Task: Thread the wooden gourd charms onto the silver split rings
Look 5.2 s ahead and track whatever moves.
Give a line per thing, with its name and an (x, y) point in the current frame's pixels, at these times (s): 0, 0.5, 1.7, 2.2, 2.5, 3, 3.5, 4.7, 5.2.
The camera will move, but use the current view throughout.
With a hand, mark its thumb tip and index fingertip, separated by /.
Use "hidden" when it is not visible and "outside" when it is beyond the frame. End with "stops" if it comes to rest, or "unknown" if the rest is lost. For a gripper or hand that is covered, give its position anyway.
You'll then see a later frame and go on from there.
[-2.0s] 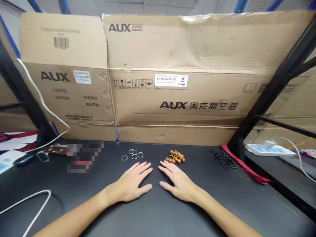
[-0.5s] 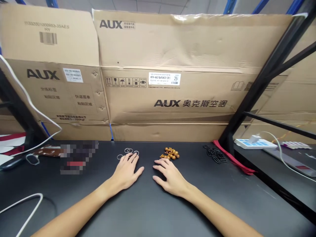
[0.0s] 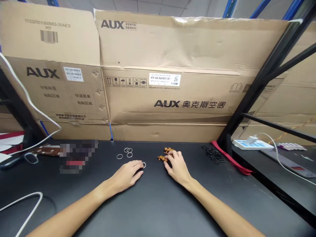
wooden gourd charm: (163, 159) (153, 162) (154, 164) (155, 168) (153, 169) (151, 169) (151, 171) stops
left hand: (142, 172)/(146, 168) (146, 163)/(148, 165) (147, 163)/(145, 164) (146, 159)/(145, 164) (148, 162)/(145, 167) (149, 164)/(149, 169) (150, 165)/(150, 170) (150, 167)/(149, 171) (150, 168)/(150, 171)
right hand: (166, 160)/(164, 159) (159, 165)/(153, 162) (154, 164)/(154, 167) (153, 164)/(154, 166) (151, 165)/(153, 167) (151, 164)/(152, 167) stops

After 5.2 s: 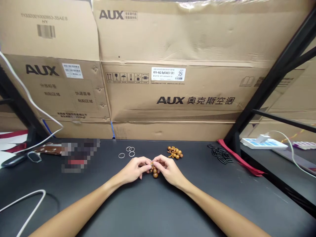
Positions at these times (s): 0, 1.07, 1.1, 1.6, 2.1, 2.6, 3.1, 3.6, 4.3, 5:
wooden gourd charm: (155, 172) (155, 173) (155, 173) (156, 168) (161, 162) (157, 167) (157, 165) (158, 171) stops
left hand: (153, 167)/(153, 170) (153, 164)/(150, 172) (152, 164)/(150, 172) (154, 158)/(154, 165) (162, 152)/(162, 156) (154, 165)/(153, 170) (153, 163)/(152, 168) (155, 168)/(152, 172) stops
right hand: (154, 163)/(153, 165) (152, 165)/(151, 165) (152, 165)/(151, 165) (156, 160)/(153, 160) (163, 155)/(161, 153) (159, 157)/(158, 156) (153, 165)/(151, 162) (155, 163)/(151, 162) (155, 162)/(154, 161) (155, 162)/(154, 162)

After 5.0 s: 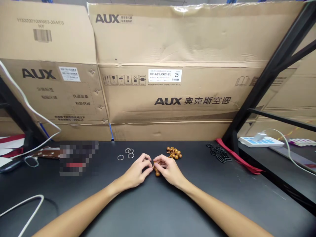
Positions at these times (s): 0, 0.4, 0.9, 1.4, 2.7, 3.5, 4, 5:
silver split ring: (153, 165) (154, 166) (152, 164) (148, 163) (145, 142) stops
silver split ring: (131, 155) (131, 155) (131, 155) (131, 155) (131, 155) (138, 156) (143, 157) (145, 165)
wooden gourd charm: (157, 171) (157, 171) (156, 172) (154, 165) (150, 141) stops
wooden gourd charm: (174, 156) (174, 156) (174, 156) (174, 156) (174, 156) (174, 156) (169, 159) (159, 165)
left hand: (152, 168)/(152, 172) (153, 171)/(153, 173) (152, 170)/(153, 173) (149, 166)/(150, 166) (147, 175)/(150, 161) (147, 171)/(141, 158) (147, 172)/(147, 160) (144, 165)/(145, 169)
right hand: (154, 164)/(153, 163) (155, 163)/(155, 162) (154, 165)/(153, 164) (156, 160)/(156, 158) (156, 175)/(155, 158) (156, 174)/(155, 158) (172, 157)/(173, 155) (164, 169)/(156, 164)

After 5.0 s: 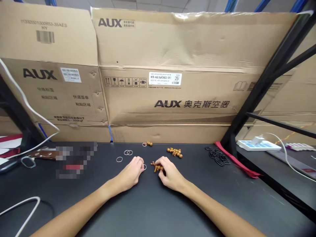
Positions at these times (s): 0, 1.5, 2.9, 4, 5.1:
silver split ring: (144, 167) (149, 170) (149, 169) (152, 170) (151, 172)
left hand: (143, 167)/(144, 172) (149, 165)/(146, 175) (149, 167)/(149, 174) (150, 171)/(152, 175) (148, 174)/(150, 177)
right hand: (163, 171)/(155, 166) (156, 163)/(152, 165) (154, 172)/(151, 169) stops

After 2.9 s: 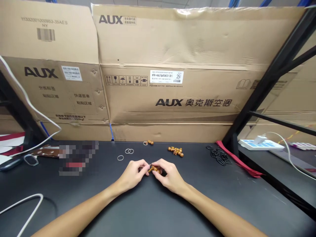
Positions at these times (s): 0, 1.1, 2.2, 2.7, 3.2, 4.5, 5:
wooden gourd charm: (156, 169) (157, 171) (157, 168) (158, 173) (157, 175) stops
left hand: (150, 166)/(150, 172) (151, 170)/(153, 174) (149, 172)/(151, 176) (149, 172)/(152, 176) (150, 169)/(149, 174) (151, 170)/(150, 174) (154, 175)/(152, 178)

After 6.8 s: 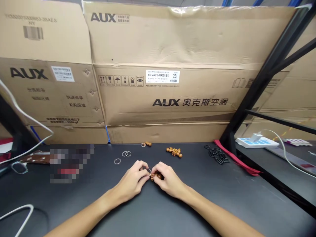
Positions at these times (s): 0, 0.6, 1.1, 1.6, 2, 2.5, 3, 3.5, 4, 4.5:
silver split ring: (149, 172) (150, 175) (150, 176) (149, 173) (147, 168) (147, 149) stops
silver split ring: (128, 154) (128, 154) (128, 154) (128, 154) (128, 154) (128, 154) (128, 154) (144, 159) (151, 163) (150, 165)
silver split ring: (125, 154) (125, 154) (125, 154) (125, 154) (125, 154) (125, 154) (125, 154) (140, 158) (132, 154) (129, 152)
wooden gourd charm: (156, 176) (156, 175) (154, 177) (155, 172) (153, 168) (147, 146) stops
left hand: (148, 176)/(151, 179) (148, 176)/(150, 180) (149, 179)/(150, 181) (148, 174)/(148, 179) (147, 177)/(146, 174) (147, 176)/(146, 162) (147, 176)/(147, 163) (146, 175)/(147, 164) (145, 173)/(144, 159) (146, 176)/(150, 166)
right hand: (155, 176)/(152, 177) (156, 174)/(153, 175) (155, 176)/(152, 178) (154, 170)/(154, 172) (153, 176)/(153, 174) (152, 176)/(152, 160) (153, 176)/(152, 160) (153, 176)/(151, 161) (153, 176)/(150, 164) (164, 160)/(163, 153)

